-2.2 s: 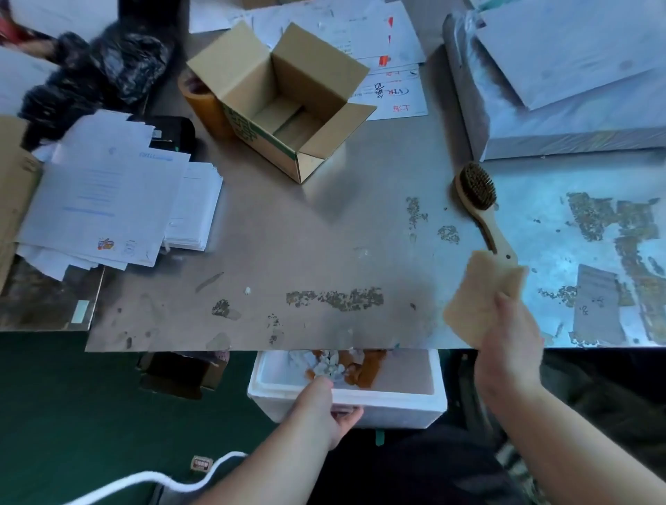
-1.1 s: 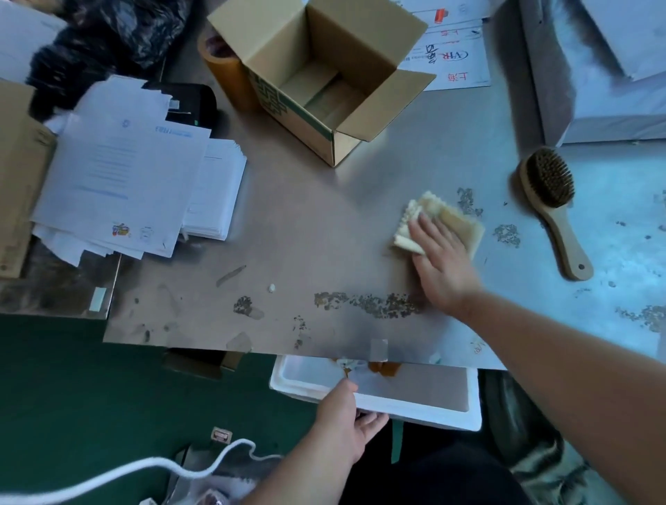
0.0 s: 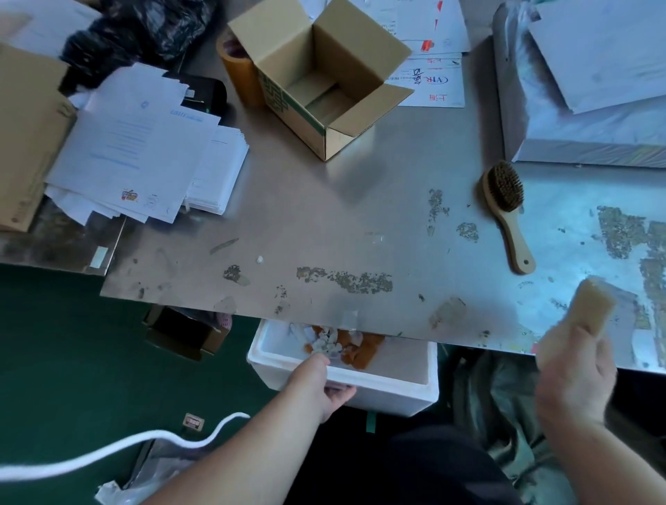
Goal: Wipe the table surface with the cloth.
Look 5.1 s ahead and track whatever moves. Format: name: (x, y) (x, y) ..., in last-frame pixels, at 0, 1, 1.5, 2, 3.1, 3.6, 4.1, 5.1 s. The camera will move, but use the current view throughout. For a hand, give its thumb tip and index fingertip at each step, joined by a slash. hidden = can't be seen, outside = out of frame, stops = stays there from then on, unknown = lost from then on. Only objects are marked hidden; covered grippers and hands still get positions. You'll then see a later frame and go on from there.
pale yellow cloth: (583, 314) (280, 196) (253, 295) (410, 270) (369, 326) (622, 293) (479, 307) (309, 378)
white foam tray with scraps: (344, 360) (331, 364) (324, 364) (347, 366) (342, 366) (351, 359) (353, 357) (350, 372)
left hand: (338, 360)/(337, 371) (284, 372)/(289, 376) (288, 368)/(294, 373) (327, 365)/(330, 380) (363, 371)/(365, 376) (365, 370)/(370, 380) (350, 370)/(349, 380) (313, 414)/(317, 413)
right hand: (589, 316)/(567, 304) (269, 215)/(263, 195) (259, 324)/(232, 307) (429, 265)/(413, 271) (368, 342)/(343, 334) (636, 288)/(615, 288) (452, 313)/(473, 287) (321, 368)/(306, 359)

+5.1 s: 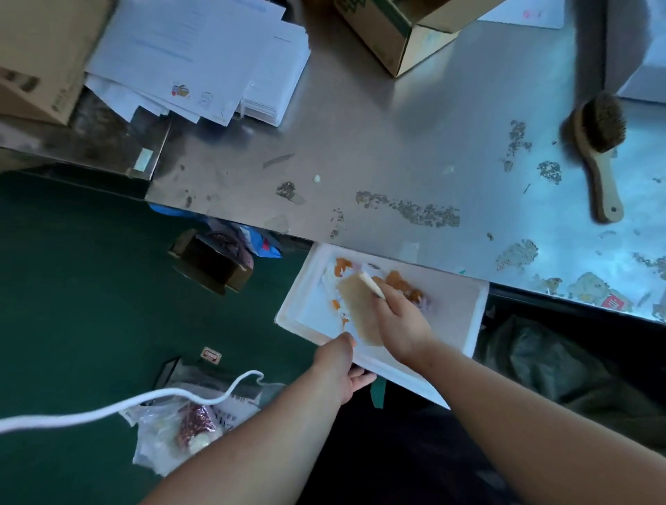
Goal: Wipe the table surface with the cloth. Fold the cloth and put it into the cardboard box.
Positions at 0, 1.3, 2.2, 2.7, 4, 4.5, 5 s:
pale yellow cloth: (363, 305) (371, 306) (413, 278) (623, 52) hidden outside (471, 204)
white foam tray with scraps: (383, 318) (357, 304) stops
left hand: (357, 344)/(361, 345) (345, 323)/(356, 327) (395, 240)/(411, 241) outside unknown
right hand: (378, 296)/(359, 286) (383, 312)/(374, 308) (439, 262)/(421, 281) outside unknown

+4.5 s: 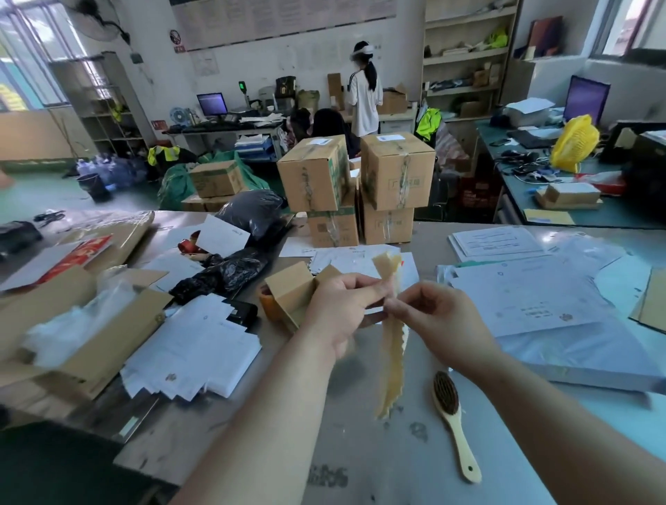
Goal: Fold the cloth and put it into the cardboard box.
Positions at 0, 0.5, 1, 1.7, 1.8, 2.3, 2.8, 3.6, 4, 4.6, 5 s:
pale yellow cloth: (392, 333) (278, 478) outside outside (226, 469) (256, 498) (292, 485) (311, 366) (321, 355) (341, 411) (327, 380)
left hand: (391, 285)/(386, 292) (231, 461)/(246, 451) outside outside (197, 492)/(222, 499) (205, 434)/(246, 463) (248, 460)/(271, 463) (260, 345)/(260, 330) (266, 337)/(265, 342) (282, 396)/(301, 400) (314, 357)/(321, 358)
right hand: (387, 304)/(398, 314) (315, 446)/(326, 455) outside (219, 463)/(206, 459) (246, 447)/(233, 434) (316, 459)/(304, 459) (354, 427)/(332, 449) (377, 349)/(362, 339) (371, 342)/(380, 348) (383, 375)/(378, 383) (344, 358)/(342, 377)

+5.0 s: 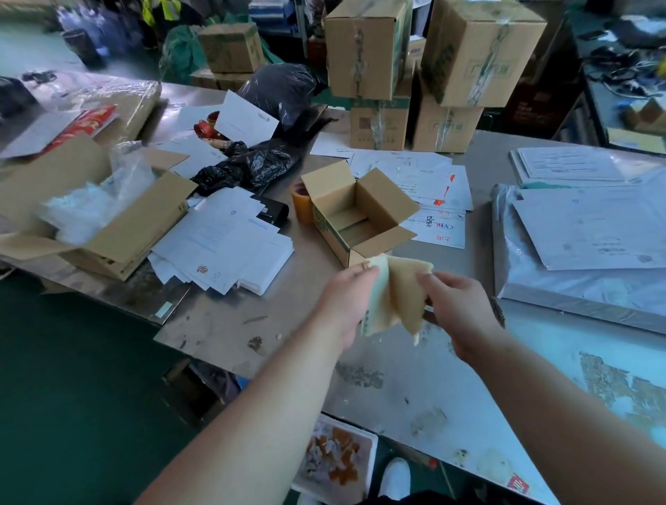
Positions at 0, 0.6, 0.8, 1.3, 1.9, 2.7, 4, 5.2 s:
pale yellow cloth: (393, 294) (417, 296) (430, 296) (439, 294) (460, 281) (406, 227) (395, 245) (384, 252)
small open cardboard box: (358, 216) (358, 216) (358, 216) (358, 216) (358, 216) (404, 246) stops
left hand: (382, 267)/(385, 269) (421, 291)/(437, 277) (420, 281)/(448, 273) (425, 260)/(427, 268) (376, 248)/(381, 252) (374, 260)/(383, 271) (373, 255)/(381, 270) (373, 255)/(383, 269)
right hand: (419, 273)/(412, 292) (415, 267)/(417, 295) (419, 280)/(424, 290) (453, 264)/(441, 275) (468, 256)/(467, 270) (423, 210)/(414, 216) (396, 236)/(392, 241) (374, 260)/(372, 245)

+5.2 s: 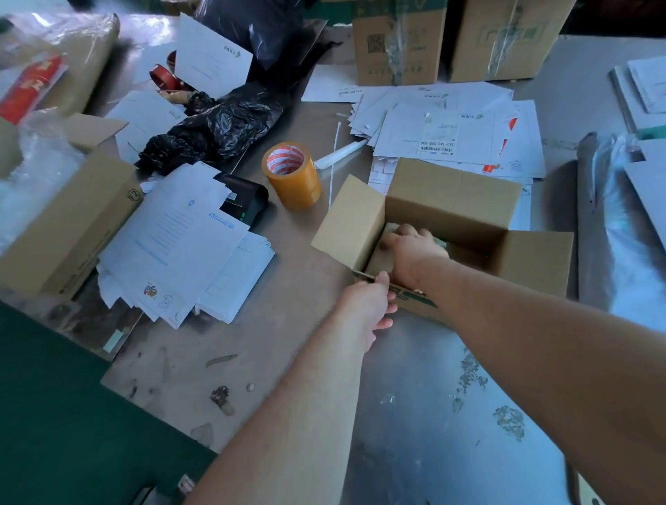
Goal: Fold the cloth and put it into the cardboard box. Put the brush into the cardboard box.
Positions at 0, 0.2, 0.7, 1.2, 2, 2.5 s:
pale yellow cloth: (401, 256) (405, 262) (413, 265) stops
small open cardboard box: (437, 245) (436, 249) (422, 246) (422, 246) (422, 246) (431, 251)
wooden brush: (581, 484) (581, 484) (581, 484) (578, 413) (508, 183) (409, 251)
left hand: (380, 272)/(395, 295) (382, 272)/(395, 295) (523, 389)/(533, 399) (554, 440)/(568, 438) (479, 285)/(496, 285) (412, 310)/(409, 283)
right hand: (384, 272)/(384, 245) (373, 251)/(379, 248) (557, 397)/(563, 389) (591, 465)/(594, 467) (514, 256)/(519, 242) (467, 249)/(448, 239)

